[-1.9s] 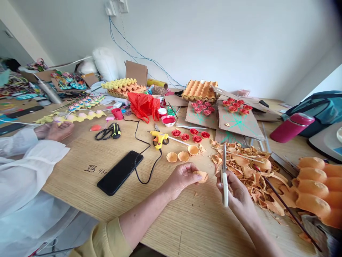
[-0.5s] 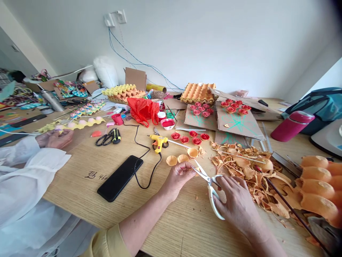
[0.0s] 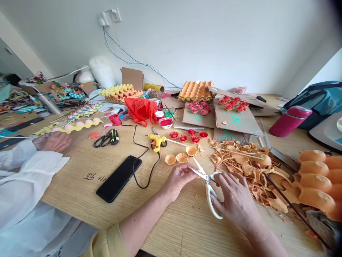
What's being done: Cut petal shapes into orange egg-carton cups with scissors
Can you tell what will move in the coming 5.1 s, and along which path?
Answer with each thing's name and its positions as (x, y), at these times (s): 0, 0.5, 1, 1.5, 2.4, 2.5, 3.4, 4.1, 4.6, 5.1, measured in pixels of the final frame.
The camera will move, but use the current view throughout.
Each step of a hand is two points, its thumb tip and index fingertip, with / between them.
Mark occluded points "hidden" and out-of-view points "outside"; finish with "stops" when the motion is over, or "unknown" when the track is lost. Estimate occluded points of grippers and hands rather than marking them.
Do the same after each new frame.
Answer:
white-handled scissors: (208, 181) (208, 182) (208, 184) (209, 186) stops
orange egg-carton cup: (188, 169) (188, 171) (188, 172) (187, 172) (187, 172) (187, 172) (195, 173) (188, 171) stops
right hand: (209, 190)/(212, 185) (208, 192)/(212, 186) (212, 197)/(214, 194) (211, 198)/(216, 198) (209, 198)/(216, 199) (208, 197)/(216, 200) (208, 194)/(216, 199) (207, 198)/(214, 199) (208, 199)/(216, 201) (208, 196)/(215, 203)

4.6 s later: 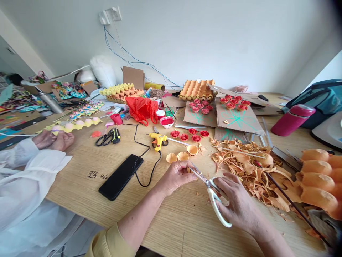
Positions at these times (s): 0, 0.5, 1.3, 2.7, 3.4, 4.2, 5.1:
white-handled scissors: (210, 186) (210, 186) (215, 177) (214, 179) (207, 182) (209, 184) (209, 184)
orange egg-carton cup: (189, 171) (189, 170) (202, 189) (195, 162) (193, 163) (196, 167) (196, 167)
left hand: (201, 177)/(198, 176) (201, 177)/(199, 176) (205, 189)/(205, 190) (196, 168)/(193, 169) (197, 169)/(194, 170) (203, 175)/(200, 177) (205, 176)/(203, 178)
right hand: (210, 197)/(218, 200) (210, 194)/(216, 201) (206, 189)/(210, 186) (209, 185)/(212, 193) (201, 190)/(206, 195) (203, 193)/(205, 195) (206, 193)/(207, 196)

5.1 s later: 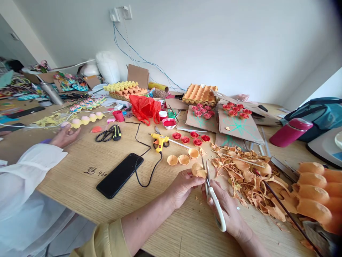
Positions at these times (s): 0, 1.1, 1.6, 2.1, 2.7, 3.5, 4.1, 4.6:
white-handled scissors: (210, 189) (211, 189) (210, 189) (226, 176) (224, 178) (212, 184) (210, 182) (209, 183)
orange egg-carton cup: (198, 171) (196, 167) (195, 166) (205, 175) (205, 186) (198, 171) (192, 167) (190, 169)
left hand: (207, 180)/(204, 182) (201, 173)/(197, 174) (199, 173)/(196, 174) (211, 185)/(206, 181) (208, 183)/(205, 187) (199, 170)/(197, 170) (202, 172)/(198, 171) (202, 174)/(200, 175)
right hand: (207, 197)/(207, 201) (207, 197)/(209, 203) (206, 197)/(210, 204) (212, 187)/(212, 181) (210, 191)/(211, 183) (208, 192)/(217, 199) (213, 189)/(215, 187) (210, 191)/(214, 190)

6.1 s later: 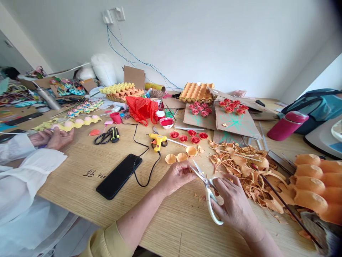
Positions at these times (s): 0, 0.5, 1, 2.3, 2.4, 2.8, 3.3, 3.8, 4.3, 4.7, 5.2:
white-handled scissors: (208, 185) (207, 185) (214, 178) (223, 170) (226, 171) (230, 171) (214, 180) (207, 180) (207, 179) (208, 184) (208, 184)
orange egg-carton cup: (188, 168) (188, 168) (196, 173) (203, 183) (205, 181) (205, 178) (196, 165) (193, 166) (194, 166) (196, 167) (196, 168)
left hand: (203, 176)/(202, 176) (197, 175)/(197, 176) (198, 172)/(195, 171) (204, 178)/(208, 174) (209, 191)/(210, 175) (210, 190)/(211, 184) (197, 171)/(194, 171) (197, 172)/(194, 171) (200, 173)/(198, 171) (201, 175)/(198, 175) (201, 175)/(198, 175)
right hand: (207, 195)/(215, 197) (208, 193)/(214, 198) (212, 185)/(220, 194) (210, 184)/(211, 176) (212, 182)/(214, 175) (212, 182)/(217, 176) (207, 186)/(212, 191) (204, 190)/(207, 190) (206, 191)/(209, 189) (204, 193)/(207, 195) (204, 193)/(207, 196)

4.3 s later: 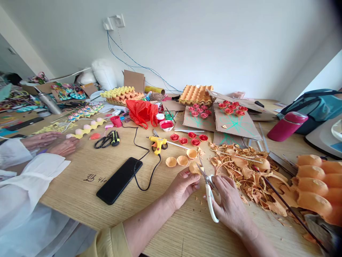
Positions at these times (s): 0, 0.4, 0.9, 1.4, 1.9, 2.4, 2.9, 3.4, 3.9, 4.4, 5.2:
white-handled scissors: (208, 182) (209, 187) (209, 187) (210, 188) (209, 188) (209, 188) (211, 185) (228, 174) (226, 174) (225, 174) (215, 183)
orange egg-carton cup: (194, 168) (196, 170) (197, 170) (195, 167) (193, 165) (191, 165) (194, 167) (205, 177) (204, 181) (203, 182) (197, 174)
left hand: (201, 176)/(198, 174) (202, 178)/(199, 178) (202, 178)/(199, 178) (200, 176)/(198, 173) (196, 172)/(194, 171) (196, 171)/(193, 169) (197, 173)/(196, 170) (210, 186)/(207, 181) (202, 177)/(201, 181) (206, 181)/(202, 183) (197, 170)/(195, 168)
right hand: (207, 194)/(210, 192) (205, 197)/(208, 198) (205, 197)/(208, 199) (206, 196)/(210, 201) (207, 196)/(209, 201) (206, 197)/(209, 202) (206, 191)/(211, 198) (212, 185)/(214, 179) (210, 186)/(212, 180) (211, 186)/(213, 180) (209, 188)/(215, 200)

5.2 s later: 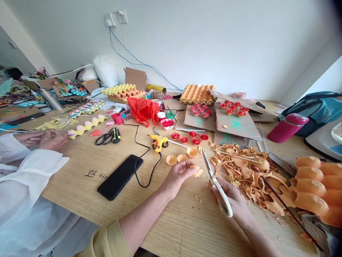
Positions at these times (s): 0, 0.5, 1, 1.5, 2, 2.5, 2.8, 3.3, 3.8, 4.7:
white-handled scissors: (215, 181) (216, 187) (218, 181) (211, 181) (209, 179) (208, 180) (208, 181) (209, 183) (209, 186) (209, 188)
orange egg-carton cup: (197, 172) (201, 177) (200, 175) (195, 169) (191, 166) (189, 168) (189, 170) stops
left hand: (197, 168)/(196, 167) (200, 174)/(205, 168) (203, 175)/(199, 174) (198, 169)/(195, 170) (200, 170)/(196, 171) (202, 173)/(201, 175) (203, 175)/(202, 175) (203, 176)/(202, 175) (203, 176)/(204, 177) (197, 180)/(200, 179)
right hand: (209, 186)/(214, 198) (217, 187)/(209, 200) (217, 183)/(211, 194) (208, 188)/(214, 192) (211, 188)/(213, 186) (210, 190)/(212, 186) (208, 192)/(211, 186) (210, 195)/(213, 194) (212, 197)/(215, 198) (208, 199)/(215, 199)

